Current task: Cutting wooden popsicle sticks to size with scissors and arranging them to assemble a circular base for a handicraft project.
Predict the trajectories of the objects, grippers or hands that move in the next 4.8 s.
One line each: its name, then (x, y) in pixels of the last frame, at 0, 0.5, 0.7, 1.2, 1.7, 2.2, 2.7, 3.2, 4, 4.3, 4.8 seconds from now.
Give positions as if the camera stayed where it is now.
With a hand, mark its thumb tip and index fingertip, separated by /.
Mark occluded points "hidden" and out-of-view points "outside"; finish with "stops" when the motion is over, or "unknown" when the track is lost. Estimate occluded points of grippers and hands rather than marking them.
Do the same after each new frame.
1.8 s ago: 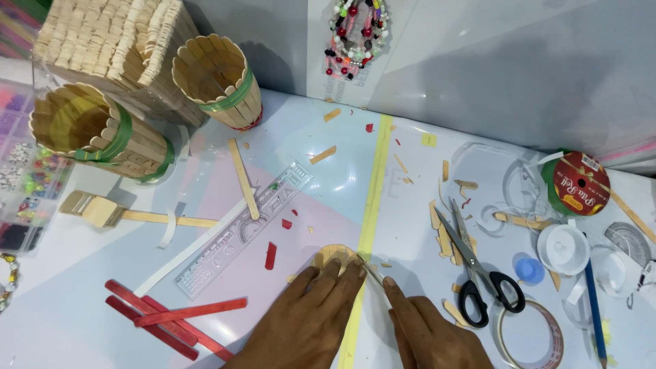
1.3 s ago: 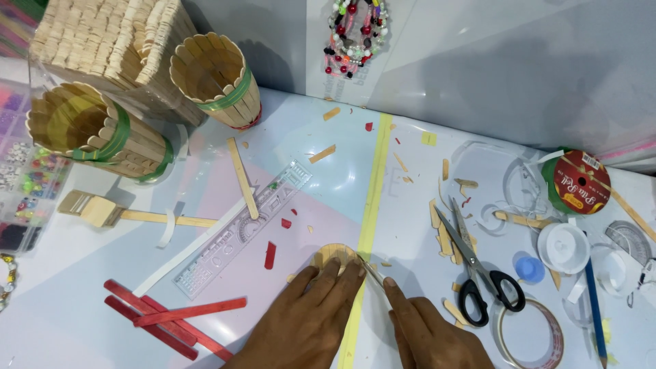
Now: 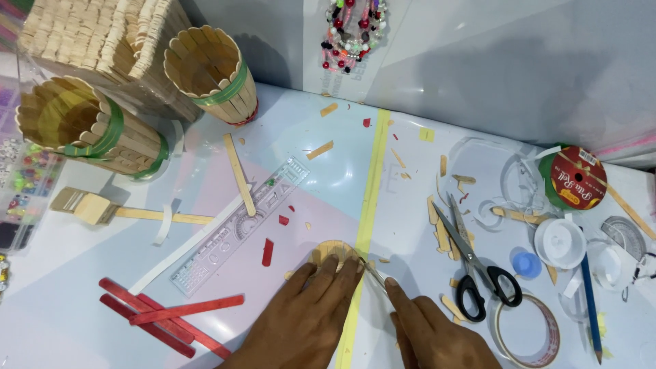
clear and yellow utility knife: (378, 277) (379, 277) (379, 278) (380, 277) (381, 274) (392, 267) (379, 273) stops
right hand: (399, 318)/(392, 279) (399, 320)/(392, 278) (399, 320)/(392, 276) (400, 316)/(390, 273) (402, 304)/(378, 271) (407, 307)/(400, 261) (395, 308)/(388, 269) (395, 310)/(388, 269) (394, 309)/(388, 269) (394, 310)/(388, 270) (393, 315)/(386, 271)

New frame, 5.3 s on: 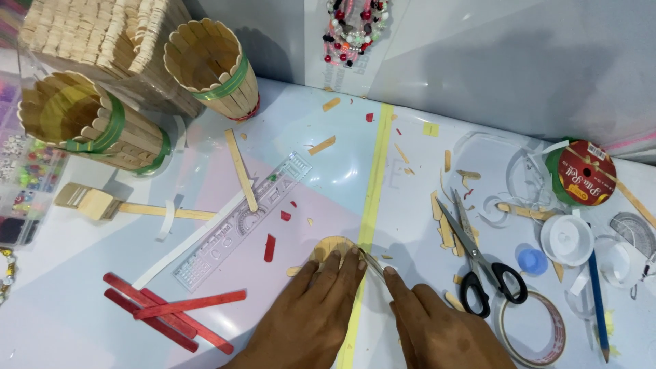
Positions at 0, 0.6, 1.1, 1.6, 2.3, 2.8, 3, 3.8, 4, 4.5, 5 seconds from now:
round popsicle-stick base with cross stick: (335, 250) (336, 250) (335, 249) (335, 251) (336, 254) (345, 273) (342, 270) (342, 264) (348, 259) (343, 258) (342, 263)
clear and yellow utility knife: (378, 269) (380, 270) (380, 272) (383, 273) (413, 271) (423, 251) (432, 247) stops
left hand: (348, 303)/(361, 261) (349, 302)/(361, 261) (349, 305)/(362, 261) (346, 304)/(361, 262) (344, 307)/(361, 267) (326, 273)/(340, 243) (332, 267)/(333, 222) (357, 281)/(343, 201) (358, 275)/(336, 194) (371, 286)/(359, 223) (370, 291)/(360, 220)
right hand: (398, 310)/(391, 268) (400, 313)/(392, 271) (403, 316)/(394, 272) (409, 301)/(383, 267) (434, 291)/(412, 257) (418, 263)/(424, 248) (377, 271)/(372, 250) (376, 281)/(378, 281) stops

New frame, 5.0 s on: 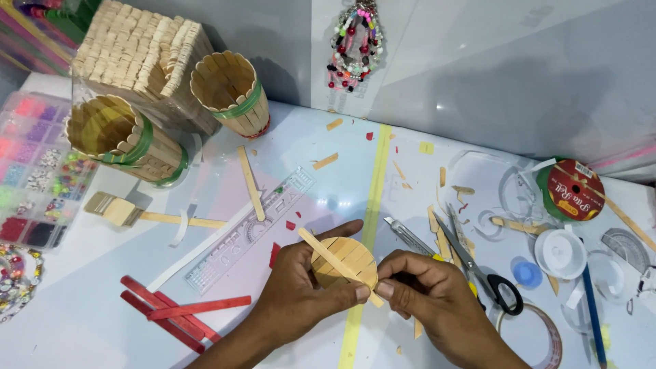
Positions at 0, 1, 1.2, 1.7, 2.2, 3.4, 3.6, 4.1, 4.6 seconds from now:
round popsicle-stick base with cross stick: (343, 266) (344, 268) (344, 269) (345, 272) (348, 315) (327, 251) (328, 253) (323, 257) (319, 257)
clear and yellow utility knife: (417, 244) (417, 244) (417, 244) (417, 244) (417, 244) (427, 248) (423, 254) (407, 290) (384, 297)
left hand: (368, 290)/(361, 228) (368, 284)/(320, 300) (368, 287)/(347, 299) (368, 292)/(365, 298) (358, 308)/(376, 289) (350, 256)/(302, 290) (350, 257)/(307, 292) (349, 262)/(347, 267) (346, 258)/(347, 257)
right hand: (379, 285)/(375, 283) (380, 286)/(378, 287) (381, 289)/(378, 292) (381, 293)/(376, 297) (397, 282)/(391, 279) (431, 265)/(434, 244) (424, 267)/(430, 257) (407, 309)/(397, 271) (380, 322)/(383, 276)

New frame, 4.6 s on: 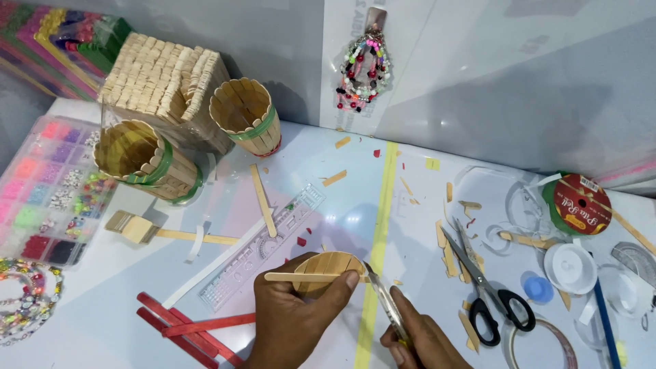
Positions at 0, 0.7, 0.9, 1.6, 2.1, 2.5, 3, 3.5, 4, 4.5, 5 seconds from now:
clear and yellow utility knife: (393, 313) (389, 313) (393, 309) (394, 306) (390, 313) (389, 314) (390, 317) (389, 312) (390, 314) (388, 312) (415, 302)
left hand: (355, 275)/(356, 273) (355, 274)/(354, 272) (355, 274)/(353, 276) (353, 273)/(348, 257) (352, 274)/(343, 241) (352, 274)/(342, 239) (356, 277)/(342, 238) (360, 279)/(346, 240) (360, 280)/(344, 239) (362, 280)/(343, 237) (363, 280)/(352, 239)
right hand: (389, 339)/(390, 292) (385, 298)/(397, 337) (404, 350)/(402, 288) (395, 341)/(401, 289) (393, 350)/(396, 295) (389, 350)/(392, 294) (388, 349)/(395, 296) (391, 347)/(400, 293) (393, 352)/(401, 293) (392, 350)/(400, 292) (410, 326)/(412, 297)

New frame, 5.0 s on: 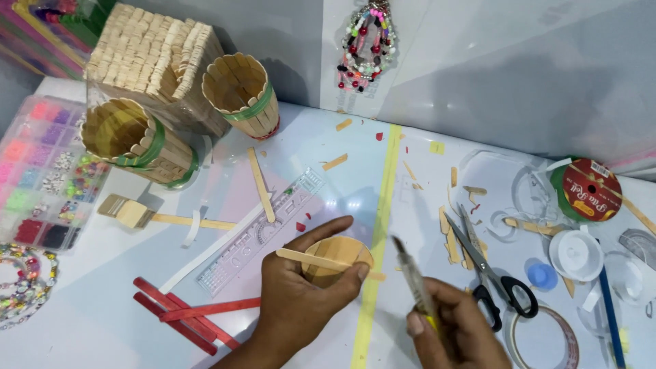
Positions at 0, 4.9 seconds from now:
round popsicle-stick base with cross stick: (337, 262) (341, 298)
left hand: (365, 268)/(355, 226) (359, 285)/(361, 274)

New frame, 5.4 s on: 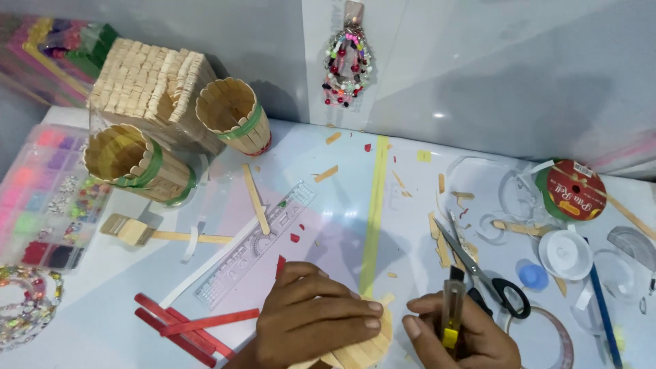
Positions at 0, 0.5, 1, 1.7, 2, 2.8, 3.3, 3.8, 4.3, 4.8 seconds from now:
round popsicle-stick base with cross stick: (359, 346) (358, 304) (364, 311) (344, 280) (364, 277) (378, 273) (375, 271) (352, 247) (347, 248) (357, 255)
clear and yellow utility knife: (452, 316) (438, 313) (442, 310) (447, 277) (438, 274) (452, 268) (443, 266) (436, 264) (410, 259) hidden
left hand: (347, 351)/(379, 321) (387, 312)/(366, 247) (386, 312)/(371, 252) (371, 289)/(354, 234) (352, 273)/(346, 230) (356, 273)/(358, 262) (357, 274)/(357, 278) (335, 253)/(335, 258) (329, 252)/(330, 257) (335, 261)/(335, 264)
right hand: (404, 317)/(408, 315) (395, 313)/(394, 309) (396, 308)/(400, 303) (409, 287)/(409, 278) (402, 291)/(404, 289) (414, 283)/(418, 285) (410, 277)/(412, 279) (424, 272)/(433, 249) (418, 274)/(417, 259) (408, 256)/(401, 247)

